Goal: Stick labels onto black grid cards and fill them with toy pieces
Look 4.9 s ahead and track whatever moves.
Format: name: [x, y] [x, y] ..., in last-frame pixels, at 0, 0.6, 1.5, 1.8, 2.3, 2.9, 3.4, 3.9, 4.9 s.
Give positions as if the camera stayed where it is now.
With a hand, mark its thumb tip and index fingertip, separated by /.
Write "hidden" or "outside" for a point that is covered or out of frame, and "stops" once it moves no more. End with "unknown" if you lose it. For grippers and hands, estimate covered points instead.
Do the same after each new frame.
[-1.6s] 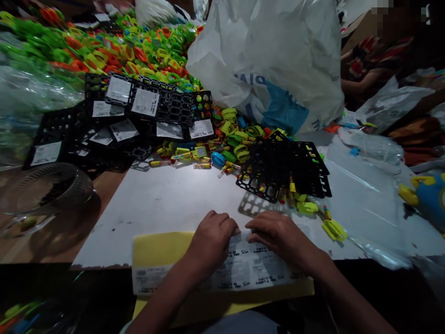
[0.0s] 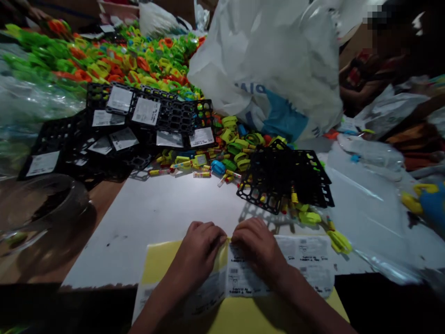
yellow label backing sheet: [238, 276] [227, 246] [223, 231] [223, 231] [223, 231] [223, 231] [225, 271] [225, 269] [240, 264]
white printed label: [242, 254] [300, 184] [271, 170] [272, 172] [244, 154] [163, 122] stops
white printed label: hidden [270, 229] [270, 229] [270, 229] [270, 229] [270, 229] [264, 237] [268, 241] [276, 243]
black plastic grid card: [282, 173] [282, 173] [286, 169] [288, 170] [258, 152] [170, 110] stops
left hand: [224, 237]/[226, 244] [211, 215]/[218, 209] [270, 166]/[267, 166] [274, 168]/[270, 169] [248, 145]/[240, 151] [237, 207]/[238, 204] [245, 226]/[250, 234] [251, 226]/[250, 238] [258, 227]/[253, 237]
right hand: [241, 239]/[233, 244] [325, 173]/[322, 172] [285, 161]/[288, 150] [293, 149]/[303, 140] [284, 174]/[293, 148] [289, 222]/[283, 218] [260, 236]/[255, 224] [269, 244]/[259, 227] [270, 240]/[264, 234]

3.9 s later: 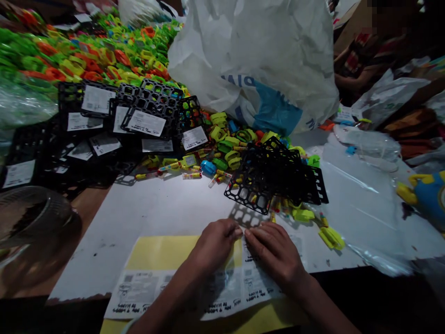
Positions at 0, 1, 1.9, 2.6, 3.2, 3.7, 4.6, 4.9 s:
yellow label backing sheet: [212, 278] [225, 275] [206, 264] [206, 264] [206, 264] [206, 264] [206, 264] [214, 278]
white printed label: [254, 249] [263, 249] [262, 198] [240, 191] [239, 190] [238, 188] [132, 103] [132, 103]
white printed label: [293, 249] [293, 249] [293, 249] [293, 249] [293, 249] [293, 249] [293, 249] [294, 260]
black plastic grid card: [252, 187] [252, 187] [254, 184] [250, 181] [248, 183] [245, 178] [114, 92] [114, 92]
left hand: [241, 230]/[239, 243] [248, 231]/[242, 241] [225, 190]/[230, 191] [228, 182]/[238, 188] [241, 189]/[239, 186] [229, 182]/[229, 180] [240, 249]/[243, 240] [267, 243]/[270, 247]
right hand: [259, 249]/[247, 233] [260, 244]/[253, 239] [268, 179]/[265, 182] [245, 176]/[241, 178] [244, 201]/[238, 178] [273, 185]/[273, 161] [280, 244]/[274, 227] [283, 253]/[276, 242]

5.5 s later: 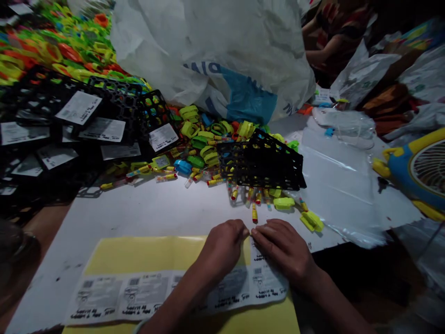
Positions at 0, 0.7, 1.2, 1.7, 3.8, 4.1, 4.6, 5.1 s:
yellow label backing sheet: [182, 283] [175, 251] [167, 243] [167, 243] [167, 243] [167, 243] [219, 262] [200, 263]
white printed label: [264, 249] [292, 208] [227, 156] [226, 158] [119, 108] [139, 160] stops
black plastic grid card: [256, 164] [256, 164] [246, 162] [247, 163] [140, 106] [148, 143] stops
black plastic grid card: hidden hidden hidden hidden [264, 168] [270, 176] stops
left hand: [245, 231]/[241, 244] [229, 208]/[233, 207] [211, 147]/[222, 157] [225, 160]/[225, 158] [178, 163]/[176, 161] [209, 223]/[209, 208] [95, 269]/[88, 258] [107, 266]/[117, 266]
right hand: [264, 247]/[254, 234] [306, 196]/[300, 196] [233, 145]/[232, 147] [235, 152]/[237, 139] [287, 159]/[290, 149] [275, 223]/[280, 213] unknown

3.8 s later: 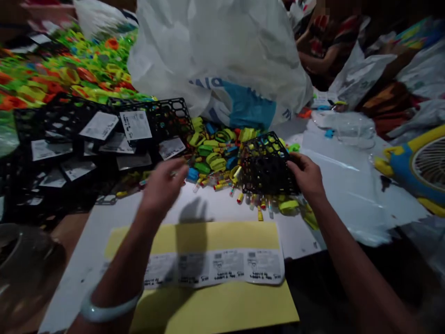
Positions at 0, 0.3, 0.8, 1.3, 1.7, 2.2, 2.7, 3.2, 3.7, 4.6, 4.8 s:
yellow label backing sheet: [195, 272] [195, 272] [225, 265] [205, 267] [218, 269] [232, 263] [244, 262] [242, 262] [234, 231] stops
white printed label: [136, 124] [152, 169] stops
white printed label: [112, 273] [112, 273] [112, 273] [112, 273] [143, 287] [145, 289] [156, 287] [157, 280] [262, 142] [262, 145] [263, 149]
black plastic grid card: [153, 122] [159, 153] stops
black plastic grid card: [268, 173] [273, 180] [273, 180] [273, 180] [273, 180] [273, 180] [273, 180] [273, 180] [273, 180] [267, 170] [269, 174]
left hand: [189, 171]/[186, 169] [218, 226]/[217, 212] [116, 270]/[108, 261] [131, 265]/[138, 266] [136, 269]/[152, 264] [146, 263]/[141, 286] [150, 261]/[147, 283] [152, 244]/[155, 253] [195, 195]/[194, 188] [271, 167]/[267, 150] [272, 169]/[270, 153]
right hand: [289, 163]/[291, 154] [280, 224]/[285, 215] unknown

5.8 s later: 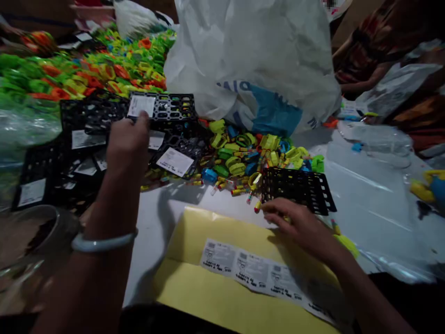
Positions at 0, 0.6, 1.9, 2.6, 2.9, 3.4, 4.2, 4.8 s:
yellow label backing sheet: [250, 271] [264, 284] [267, 273] [254, 257] stops
white printed label: [218, 257] [218, 257] [255, 273] [283, 179] [280, 175] [278, 180] [259, 192] [257, 230]
black plastic grid card: [161, 107] [163, 122] stops
black plastic grid card: [298, 190] [298, 190] [298, 190] [298, 190] [298, 190] [296, 185] [276, 189] [273, 224]
black plastic grid card: hidden hidden hidden hidden hidden hidden [264, 201] [248, 188]
left hand: [140, 108]/[149, 132] [197, 239]/[192, 237] [199, 235]/[196, 233] [228, 207]/[221, 190] [290, 213]/[292, 184] [275, 212]/[282, 197] [251, 191]/[248, 191] [224, 168]/[225, 181]
right hand: [267, 215]/[261, 211] [227, 242]/[225, 232] [264, 237]/[267, 243] [290, 167]/[292, 170] [287, 171]/[289, 171] [285, 171]/[287, 168] [269, 169]/[270, 172] [273, 201]/[269, 201]

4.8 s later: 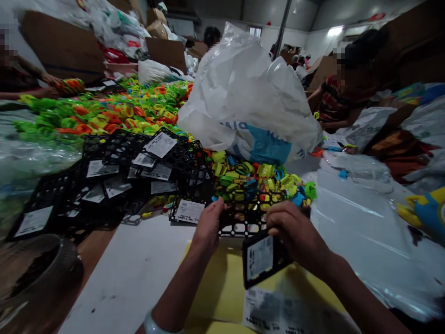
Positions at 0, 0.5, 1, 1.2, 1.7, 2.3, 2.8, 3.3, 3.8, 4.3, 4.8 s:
yellow label backing sheet: [264, 297] [264, 297] [264, 297] [264, 297] [276, 328] [255, 327] outside outside outside stops
white printed label: [260, 257] [254, 225] [163, 134] [166, 163] stops
black plastic grid card: [275, 250] [270, 246] [166, 155] [173, 176] stops
black plastic grid card: [249, 214] [174, 160] [171, 238] [176, 231] [225, 227] stops
left hand: [228, 197]/[228, 208] [134, 157]/[147, 158] [119, 244]/[127, 237] [136, 242]/[145, 238] [208, 245]/[191, 226] [231, 322]/outside outside outside outside outside outside
right hand: [273, 227]/[269, 227] [272, 209]/[268, 208] [203, 154]/[200, 146] [230, 215]/[228, 212] [269, 268]/[267, 276] [259, 264]/[256, 268] outside outside outside outside outside

